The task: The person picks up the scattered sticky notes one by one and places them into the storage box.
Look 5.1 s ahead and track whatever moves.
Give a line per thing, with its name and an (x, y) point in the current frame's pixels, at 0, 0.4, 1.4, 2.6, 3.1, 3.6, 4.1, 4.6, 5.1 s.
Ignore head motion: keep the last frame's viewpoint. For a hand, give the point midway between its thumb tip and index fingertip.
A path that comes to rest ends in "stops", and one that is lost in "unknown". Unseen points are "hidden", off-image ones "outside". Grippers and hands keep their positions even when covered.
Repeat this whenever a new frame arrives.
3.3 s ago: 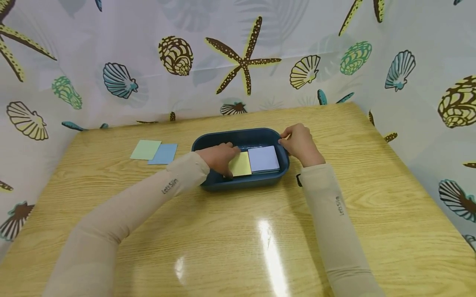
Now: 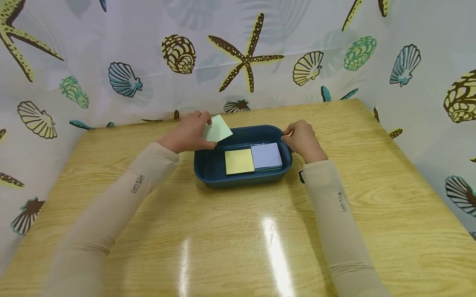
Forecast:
light green sticky note pad: (217, 129) (235, 148) (241, 161) stops
light blue sticky note pad: (167, 151) (167, 151) (167, 151) (167, 151) (169, 152) (168, 152) (168, 150) (168, 141) (203, 123)
left hand: (216, 137) (234, 151) (241, 164) (195, 131) (175, 146) (175, 147) (174, 147) (174, 141) (208, 126)

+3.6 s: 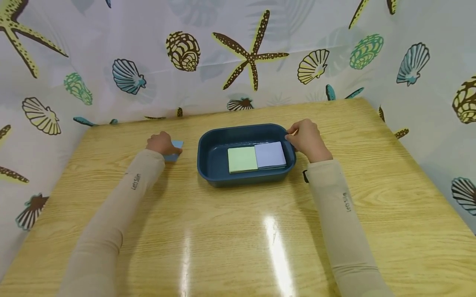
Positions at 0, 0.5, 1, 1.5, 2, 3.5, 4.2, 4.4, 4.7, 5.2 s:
light blue sticky note pad: (171, 150) (172, 148) (171, 139) (206, 121) (237, 146) (245, 157) (242, 158) (242, 158) (237, 156) hidden
left hand: (178, 145) (177, 145) (177, 139) (211, 124) (241, 147) (250, 159) (219, 139) (204, 146) (200, 152) unknown

